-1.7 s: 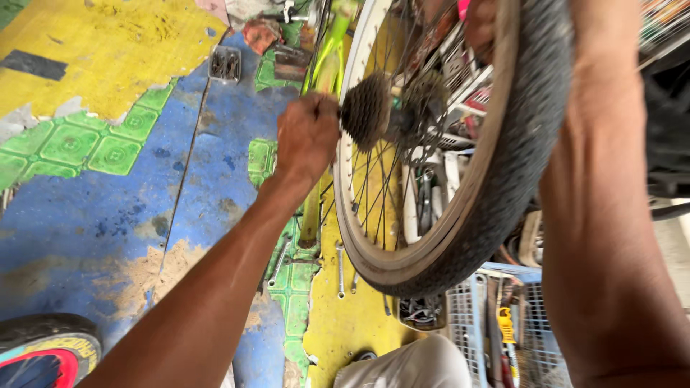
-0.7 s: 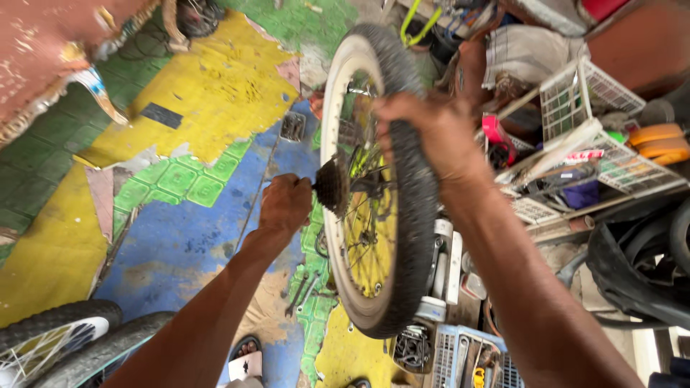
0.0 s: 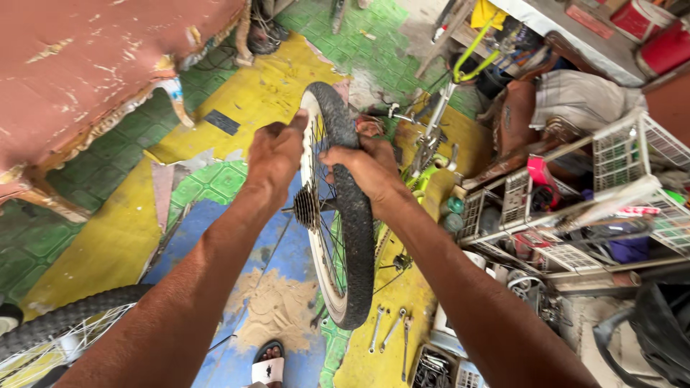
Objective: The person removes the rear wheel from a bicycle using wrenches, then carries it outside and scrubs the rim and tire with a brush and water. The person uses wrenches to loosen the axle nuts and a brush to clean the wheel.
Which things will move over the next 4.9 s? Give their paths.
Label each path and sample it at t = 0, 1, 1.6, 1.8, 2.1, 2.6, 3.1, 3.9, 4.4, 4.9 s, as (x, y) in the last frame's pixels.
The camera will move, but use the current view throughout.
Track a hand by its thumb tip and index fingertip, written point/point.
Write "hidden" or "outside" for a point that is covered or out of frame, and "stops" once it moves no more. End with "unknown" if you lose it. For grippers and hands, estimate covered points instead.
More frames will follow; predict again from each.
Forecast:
bicycle wheel with white rim: (336, 205) (256, 195) (253, 186) (251, 173) (259, 136) (309, 48) outside outside outside outside
left hand: (301, 117)/(299, 140) (286, 140)/(270, 150) (271, 140)/(258, 138) (270, 119)/(256, 115) (280, 76)/(264, 71) outside outside outside outside outside
right hand: (326, 156)/(325, 153) (329, 179)/(327, 185) (320, 199)/(317, 203) (309, 182)/(309, 174) (288, 140)/(276, 128) (323, 59)/(319, 59) outside outside outside outside

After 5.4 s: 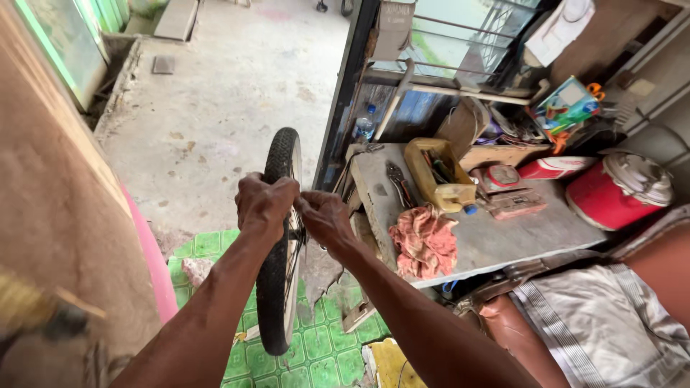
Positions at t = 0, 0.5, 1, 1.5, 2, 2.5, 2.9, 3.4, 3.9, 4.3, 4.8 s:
bicycle wheel with white rim: (281, 239) (272, 161) (260, 107) (246, 64) (267, 35) (298, 16) (332, 12) (371, 22) (392, 40) (392, 69) (381, 99)
left hand: (290, 192)/(277, 190) (282, 116)/(269, 122) (264, 70)/(252, 72) (258, 34)/(253, 39) (279, 12)/(275, 15) outside/(314, 2) outside/(350, 4) (386, 13)/(389, 19) (405, 33)/(406, 40) (403, 63)/(406, 69) (393, 99)/(395, 103)
right hand: (295, 198)/(292, 208) (279, 126)/(279, 134) (268, 58)/(266, 78) (264, 26)/(260, 43) (287, 5)/(284, 20) outside/(322, 9) outside/(357, 9) (399, 13)/(394, 23) (416, 36)/(410, 45) (413, 65)/(408, 74) (401, 92)/(397, 100)

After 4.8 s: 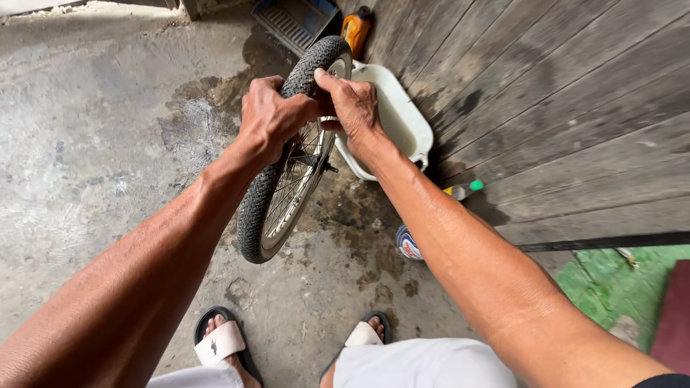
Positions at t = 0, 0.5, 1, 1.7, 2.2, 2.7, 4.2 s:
bicycle wheel with white rim: (295, 153) (266, 164) (249, 159) (223, 164) (256, 139) (277, 126) (327, 120)
left hand: (308, 107)/(299, 103) (266, 122)/(264, 121) (237, 106)/(230, 108) (179, 128)/(167, 124) (206, 123)/(197, 117) (205, 118)/(195, 115) (263, 103)/(256, 100)
right hand: (316, 66)/(316, 92) (277, 92)/(280, 109) (267, 122)/(272, 129) (282, 193)/(280, 201) (306, 169)/(304, 174) (344, 154)/(345, 154) (379, 144)/(379, 141)

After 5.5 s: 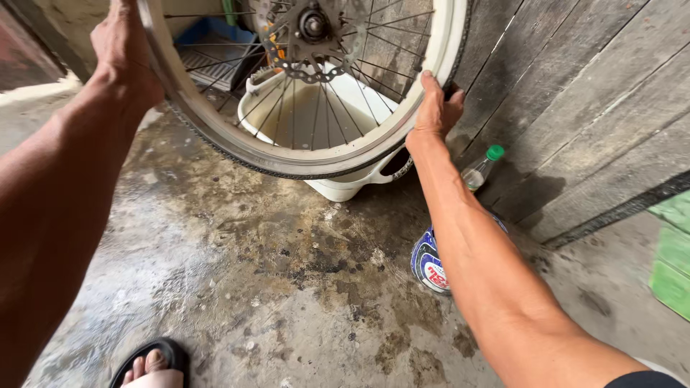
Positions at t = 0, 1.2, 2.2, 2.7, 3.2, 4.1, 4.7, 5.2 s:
bicycle wheel with white rim: (307, 27) (362, 66) (349, 71) (345, 70) stops
green-handled brush: (443, 208) (443, 208) (443, 208) (443, 208) (443, 208) (471, 218) (499, 228) (380, 145)
right hand: (429, 59)/(440, 67) (458, 86)/(474, 91) (421, 110)/(437, 111) (340, 134)/(332, 137) (338, 167)/(336, 165) (472, 228)/(478, 233) (508, 231)/(514, 239) (418, 138)/(421, 144)

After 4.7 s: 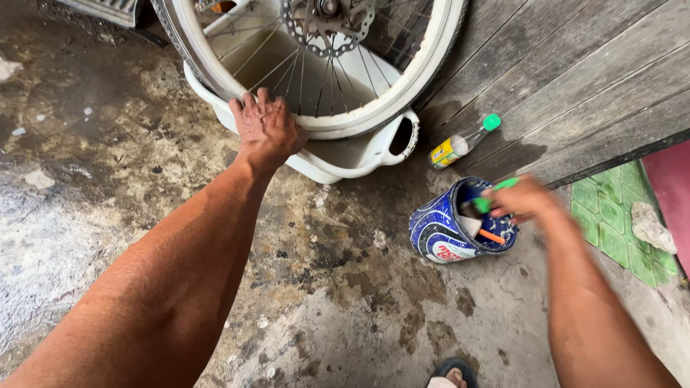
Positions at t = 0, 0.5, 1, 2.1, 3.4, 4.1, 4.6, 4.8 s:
bicycle wheel with white rim: (318, 13) (319, 13) (320, 16) (318, 9) (297, 7) (205, 122) (207, 149) (212, 170)
green-handled brush: (491, 197) (410, 128) (373, 120) (376, 118) (461, 93) (362, 250) (369, 250) (389, 240)
left hand: (294, 128)/(277, 120) (307, 121)/(292, 110) (303, 134)/(287, 127) (275, 112)/(260, 90) outside (1, 79)/(15, 82) (38, 150)/(39, 148) (52, 162)/(48, 163)
right hand: (485, 194)/(488, 200) (425, 110)/(425, 116) (385, 119)/(380, 112) (400, 112)/(387, 120) (446, 48)/(457, 57) (346, 198)/(364, 205) (345, 204)/(362, 210) (353, 197)/(369, 203)

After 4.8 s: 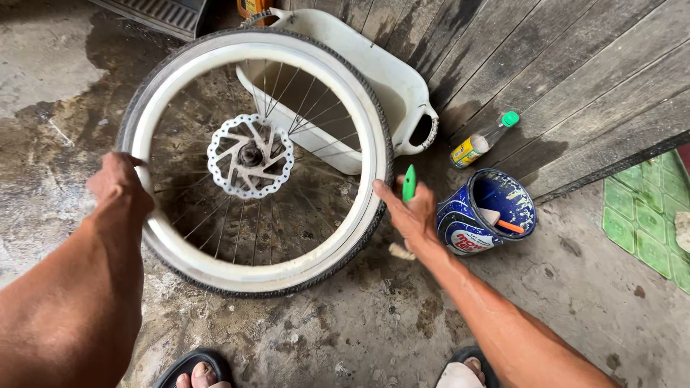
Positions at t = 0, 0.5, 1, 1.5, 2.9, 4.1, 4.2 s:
bicycle wheel with white rim: (253, 160) (258, 165) (259, 166) (260, 160) (262, 160) (267, 158) (268, 158)
green-handled brush: (406, 210) (415, 200) (399, 109) (352, 213) (337, 151) (282, 120) (283, 122)
left hand: (130, 146)/(127, 148) (134, 140)/(118, 149) (255, 86)/(213, 78) (364, 247)/(318, 192) (369, 240)/(288, 199) (315, 218)/(286, 194) (312, 214)/(286, 193)
right hand: (376, 187)/(392, 194) (385, 175)/(400, 185) (393, 77)/(384, 104) (342, 210)/(349, 211) (329, 147)/(331, 157) (267, 106)/(278, 117) (269, 118)/(279, 126)

